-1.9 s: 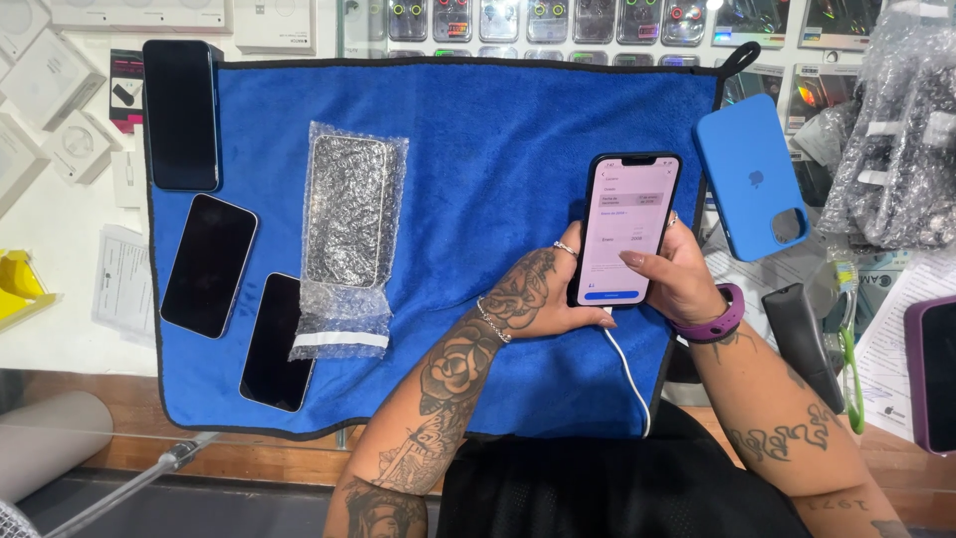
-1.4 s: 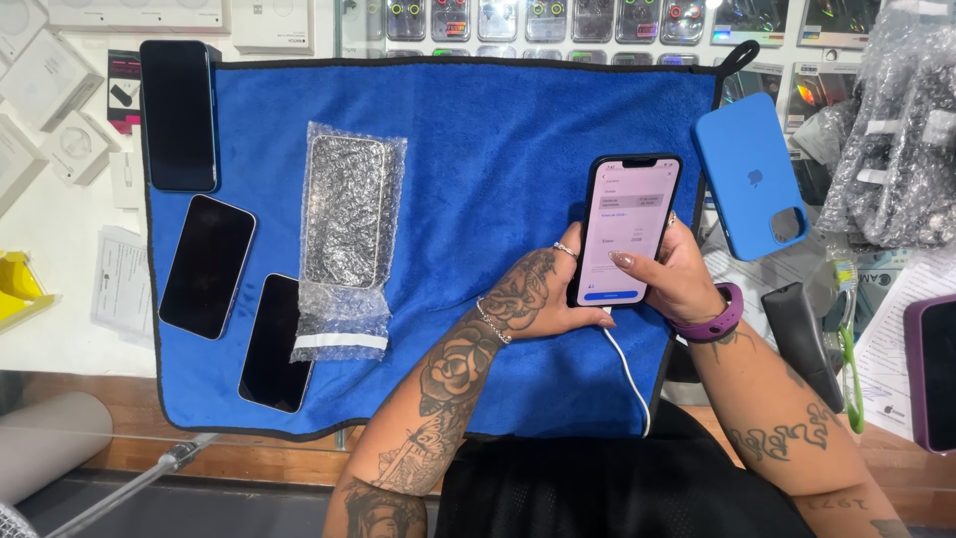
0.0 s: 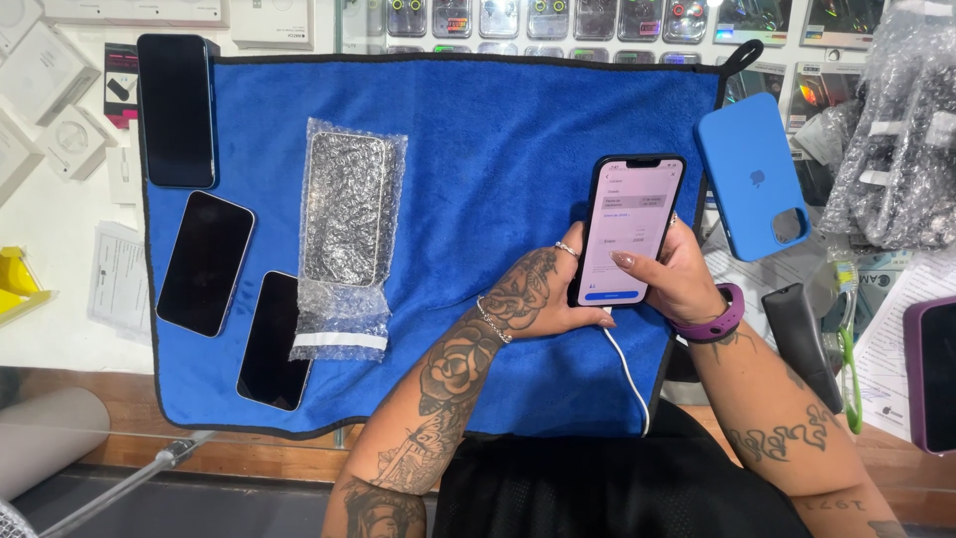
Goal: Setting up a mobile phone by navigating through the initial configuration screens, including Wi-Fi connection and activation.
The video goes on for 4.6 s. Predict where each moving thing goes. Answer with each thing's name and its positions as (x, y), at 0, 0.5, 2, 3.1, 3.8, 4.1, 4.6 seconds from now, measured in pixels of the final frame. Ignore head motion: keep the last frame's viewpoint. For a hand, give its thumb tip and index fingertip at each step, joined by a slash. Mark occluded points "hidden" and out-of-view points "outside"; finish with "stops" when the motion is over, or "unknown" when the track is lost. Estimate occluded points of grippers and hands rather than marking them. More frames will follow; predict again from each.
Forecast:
right hand: (612, 255)/(615, 212) (633, 254)/(619, 205) (650, 275)/(625, 190) (653, 235)/(629, 197) (649, 245)/(623, 197) (651, 259)/(629, 198) (650, 249)/(627, 197)

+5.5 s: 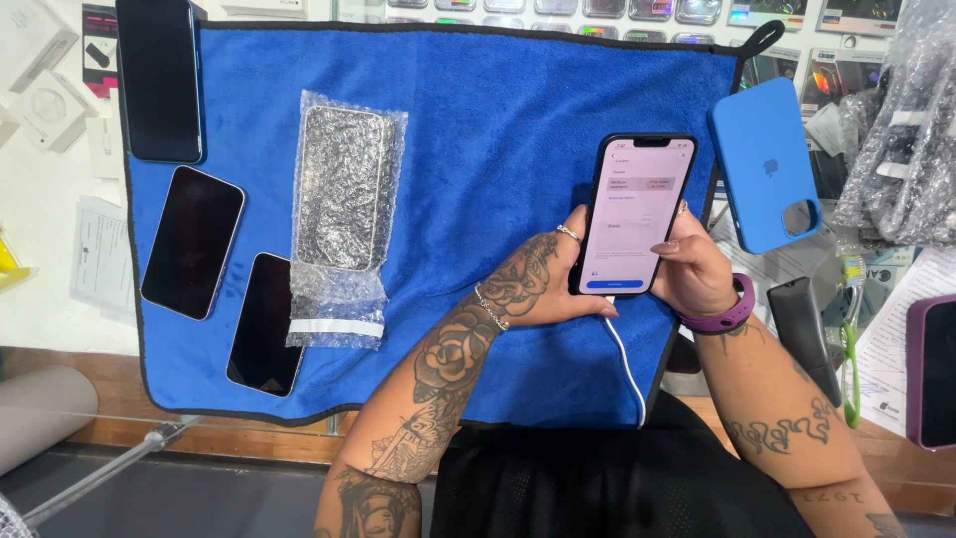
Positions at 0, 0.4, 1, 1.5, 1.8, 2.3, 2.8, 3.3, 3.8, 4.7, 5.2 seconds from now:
black smartphone with lit screen: (633, 214) (630, 210) (627, 209) (630, 209) (630, 210) (634, 212) (639, 218) (640, 220) (657, 243) (645, 217) (641, 211)
left hand: (620, 311)/(615, 213) (621, 311)/(615, 201) (618, 313)/(611, 199) (621, 312)/(612, 196) (620, 312)/(611, 198) (620, 313)/(614, 206) (624, 316)/(607, 202) (621, 314)/(606, 202) (643, 324)/(648, 222) (628, 307)/(624, 229) (634, 307)/(625, 222)
right hand: (663, 250)/(635, 178) (639, 275)/(632, 182) (634, 282)/(629, 190) (659, 271)/(637, 182) (659, 269)/(635, 176) (656, 241)/(635, 181) (657, 227)/(634, 185) (656, 237)/(640, 194) (676, 185)/(679, 159) (672, 212)/(656, 182) (652, 239)/(643, 188)

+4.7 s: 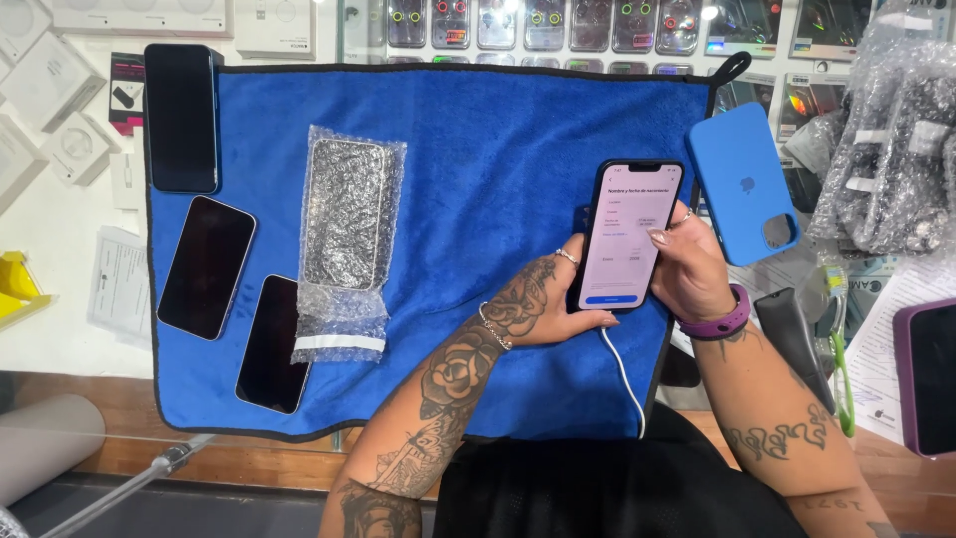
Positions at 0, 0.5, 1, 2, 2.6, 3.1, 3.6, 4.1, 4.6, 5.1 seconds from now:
black smartphone with lit screen: (629, 235) (625, 229) (621, 230) (621, 232) (620, 229) (612, 232) (608, 232) stops
left hand: (616, 320)/(610, 247) (621, 319)/(610, 240) (613, 317)/(603, 238) (613, 314)/(605, 235) (618, 314)/(604, 218) (619, 320)/(605, 210) (620, 325)/(605, 214) (622, 328)/(608, 224) (621, 329)/(610, 225) (621, 326)/(593, 226)
right hand: (654, 230)/(638, 203) (637, 256)/(627, 208) (625, 274)/(620, 211) (626, 297)/(620, 209) (627, 297)/(623, 193) (639, 282)/(619, 189) (638, 279)/(616, 191) (639, 280)/(612, 200) (630, 272)/(604, 205) outside/(866, 417)

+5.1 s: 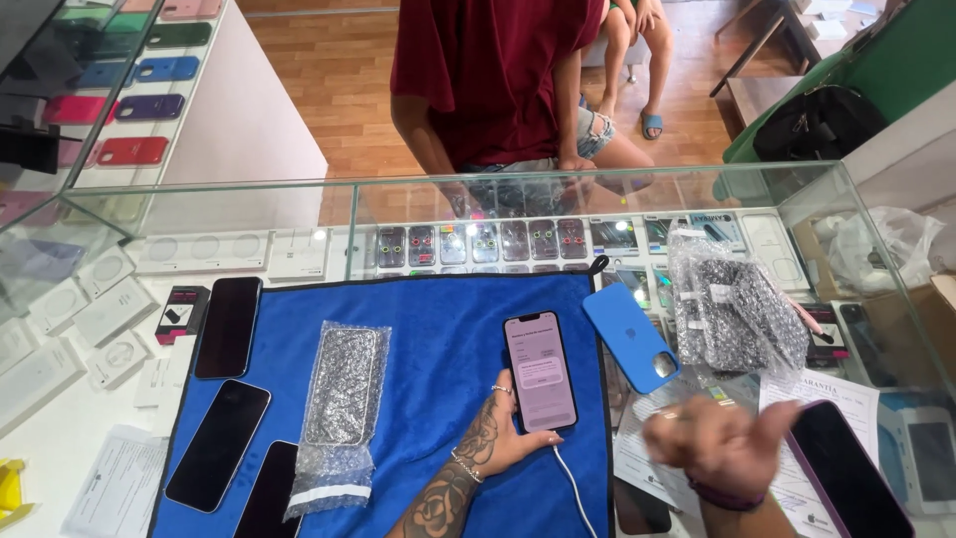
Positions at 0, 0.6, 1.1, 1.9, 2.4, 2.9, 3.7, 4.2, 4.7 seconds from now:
black smartphone with lit screen: (539, 372) (543, 373) (544, 374) (547, 371) (550, 369) (550, 362) stops
right hand: (784, 401)/(711, 457) (745, 349)/(668, 322) (818, 275)/(723, 224) (587, 392)/(588, 366) (591, 388)/(598, 370) (606, 374)/(606, 350) (571, 368)/(556, 350) (565, 374)/(558, 358) (578, 380)/(561, 361)

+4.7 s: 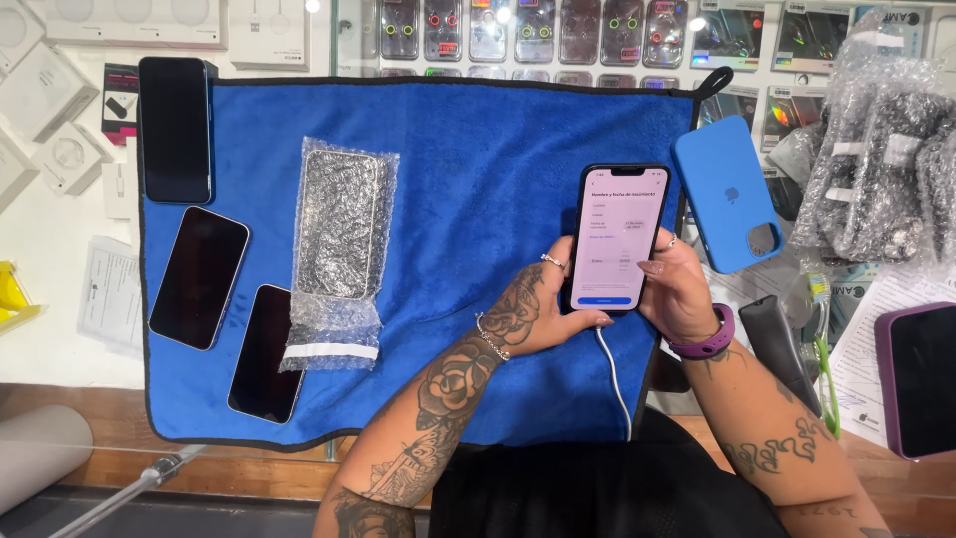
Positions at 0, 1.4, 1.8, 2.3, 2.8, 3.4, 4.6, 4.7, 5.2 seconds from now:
right hand: (641, 261)/(622, 232) (644, 279)/(619, 220) (638, 266)/(619, 226) (627, 256)/(618, 231) (626, 255)/(620, 234) (624, 251)/(619, 234) (620, 255)/(625, 226) (612, 263)/(623, 223) (610, 254)/(625, 220)

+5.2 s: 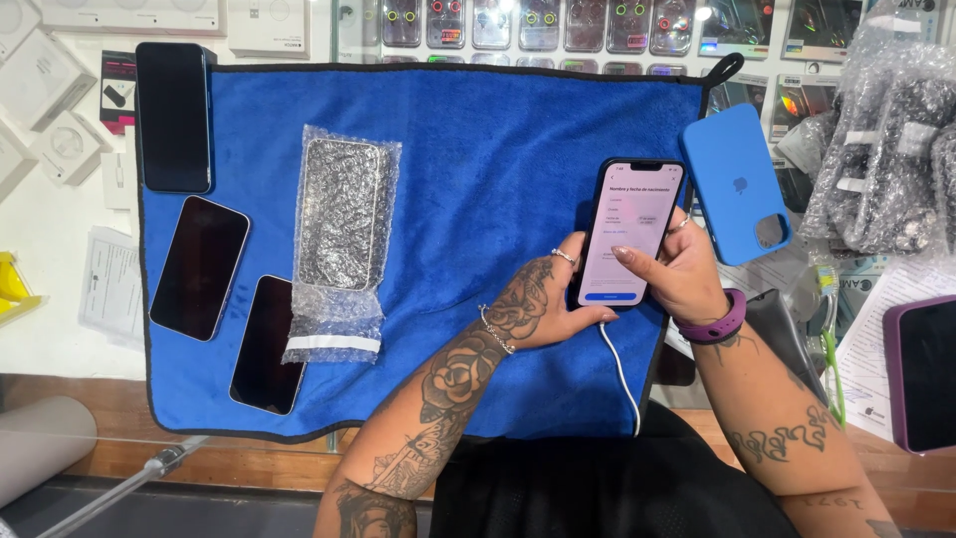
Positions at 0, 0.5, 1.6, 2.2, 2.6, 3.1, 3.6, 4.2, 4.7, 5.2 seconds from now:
left hand: (614, 312)/(609, 244) (618, 309)/(610, 239) (618, 312)/(609, 239) (620, 320)/(622, 243) (615, 312)/(614, 236) (615, 312)/(612, 236) (626, 327)/(610, 226) (606, 307)/(592, 222) (594, 296)/(594, 222) (597, 301)/(598, 221)
right hand: (616, 246)/(632, 212) (622, 293)/(623, 213) (642, 258)/(626, 220) (660, 191)/(675, 143) (695, 206)/(659, 152) (660, 197)/(655, 145) (643, 285)/(637, 194) (619, 282)/(630, 196) (622, 300)/(631, 200) (626, 300)/(632, 201)

